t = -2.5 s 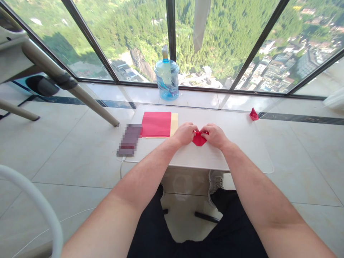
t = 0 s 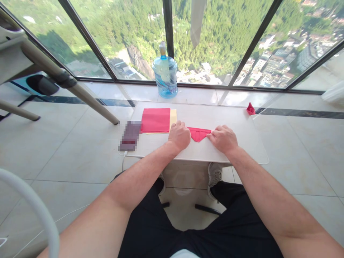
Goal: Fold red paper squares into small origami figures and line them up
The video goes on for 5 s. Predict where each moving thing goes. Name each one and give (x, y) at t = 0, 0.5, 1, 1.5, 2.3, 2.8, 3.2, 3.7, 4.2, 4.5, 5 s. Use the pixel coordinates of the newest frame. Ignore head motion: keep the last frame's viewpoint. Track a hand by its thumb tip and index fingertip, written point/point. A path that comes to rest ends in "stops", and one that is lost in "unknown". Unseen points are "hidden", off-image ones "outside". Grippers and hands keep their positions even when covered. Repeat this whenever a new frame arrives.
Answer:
partly folded red origami paper: (198, 134) (199, 134) (201, 133) (200, 131) (193, 125) (195, 128) (198, 136) stops
left hand: (189, 133)/(186, 134) (190, 130)/(186, 126) (205, 142)/(201, 134) (201, 138)/(199, 134) (199, 120)/(194, 119) (193, 120)/(188, 120) (187, 129)/(185, 131) (192, 132)/(193, 130) (192, 134)/(194, 132) (192, 132)/(194, 132) (190, 131)/(192, 132)
right hand: (208, 134)/(211, 135) (208, 134)/(212, 137) (206, 132)/(208, 129) (206, 132)/(205, 134) (197, 126)/(199, 129) (203, 130)/(205, 132) (207, 134)/(208, 135) (207, 134)/(208, 133) (199, 132)/(197, 132) (200, 132)/(197, 133) (201, 131)/(201, 132)

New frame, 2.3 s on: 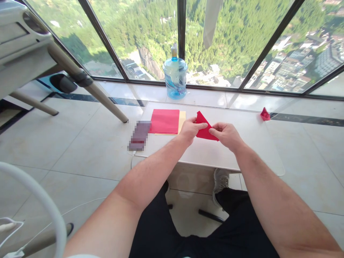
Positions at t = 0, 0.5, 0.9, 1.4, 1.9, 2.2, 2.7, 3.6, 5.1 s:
partly folded red origami paper: (204, 128) (206, 131) (208, 140) (207, 141) stops
left hand: (211, 124)/(206, 122) (205, 123)/(199, 122) (197, 132)/(194, 133) (201, 135)/(202, 133) (201, 137)/(203, 136) (201, 135)/(203, 135) (199, 134)/(201, 135) (201, 135)/(204, 137) (203, 138)/(201, 141)
right hand: (208, 130)/(210, 132) (214, 134)/(216, 136) (217, 138)/(218, 139) (217, 138)/(218, 137) (208, 135)/(207, 136) (209, 135)/(207, 136) (211, 135)/(211, 136) (211, 135)/(207, 137) (212, 139)/(207, 141)

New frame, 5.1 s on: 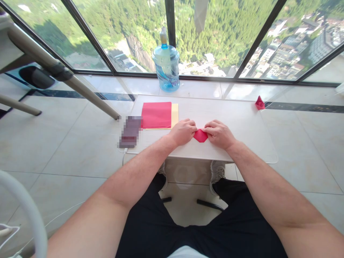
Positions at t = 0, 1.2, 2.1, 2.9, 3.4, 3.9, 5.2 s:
partly folded red origami paper: (200, 135) (198, 134) (204, 133) (200, 128) (201, 120) (199, 121) (207, 123)
left hand: (196, 131)/(195, 134) (186, 131)/(187, 130) (206, 143)/(200, 128) (195, 130)/(198, 121) (197, 118)/(195, 121) (204, 116)/(196, 118) (210, 124)/(209, 113)
right hand: (206, 131)/(201, 134) (206, 132)/(198, 130) (215, 133)/(209, 131) (206, 128)/(205, 125) (203, 121)/(206, 123) (197, 122)/(201, 123) (205, 122)/(203, 120)

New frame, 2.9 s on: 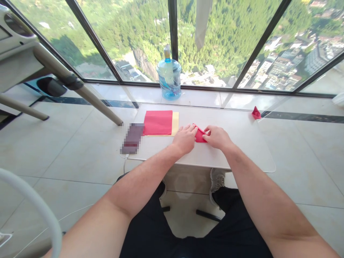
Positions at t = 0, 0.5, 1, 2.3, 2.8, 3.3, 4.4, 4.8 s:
partly folded red origami paper: (200, 135) (201, 129) (198, 130) (206, 131) (201, 131) stops
left hand: (194, 137)/(198, 129) (196, 126)/(195, 129) (202, 124)/(196, 127) (208, 132)/(208, 122) (200, 129)/(206, 122) (203, 130)/(206, 127) (201, 130)/(206, 125) (201, 124)/(203, 120)
right hand: (205, 136)/(204, 133) (202, 129)/(205, 131) (196, 130)/(200, 131) (204, 130)/(202, 128) (205, 127)/(201, 124) (203, 127)/(201, 122) (205, 128)/(201, 127) (205, 127)/(198, 126)

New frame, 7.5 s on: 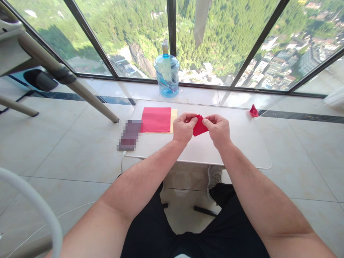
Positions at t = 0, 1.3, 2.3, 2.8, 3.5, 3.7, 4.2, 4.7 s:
partly folded red origami paper: (199, 125) (198, 125) (198, 126) (198, 126) (201, 135) (198, 128) (196, 127) (199, 130)
left hand: (198, 118)/(197, 116) (196, 117)/(196, 115) (198, 117)/(196, 116) (198, 117)/(197, 117) (201, 128)/(197, 128) (197, 123)/(192, 124) (196, 122)/(191, 124) (199, 124)/(193, 125)
right hand: (203, 119)/(204, 120) (203, 120)/(204, 120) (203, 119)/(204, 121) (203, 120)/(204, 121) (202, 124)/(203, 125) (207, 122)/(206, 122) (207, 126)/(204, 129) (201, 125)/(201, 123)

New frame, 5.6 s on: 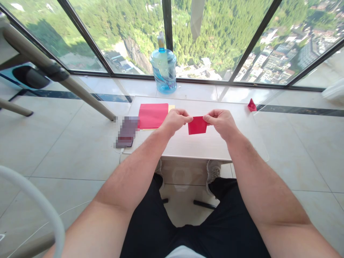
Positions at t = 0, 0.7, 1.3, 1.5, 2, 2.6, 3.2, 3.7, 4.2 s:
partly folded red origami paper: (197, 125) (189, 105) (195, 105) (200, 108) (193, 105) (194, 105) (204, 111) (194, 119) (194, 119)
left hand: (193, 119)/(189, 121) (186, 112)/(183, 113) (192, 113)/(189, 116) (197, 115)/(193, 119) (190, 111)/(186, 116) (191, 111)/(187, 116) (201, 118)/(197, 122) (199, 115)/(196, 113) (200, 114)/(196, 113)
right hand: (203, 117)/(206, 120) (201, 114)/(203, 108) (199, 114)/(198, 113) (197, 113)/(199, 114) (202, 109)/(203, 114) (201, 111)/(200, 115) (203, 111)/(204, 114) (194, 119)/(195, 122) (194, 120)/(196, 124)

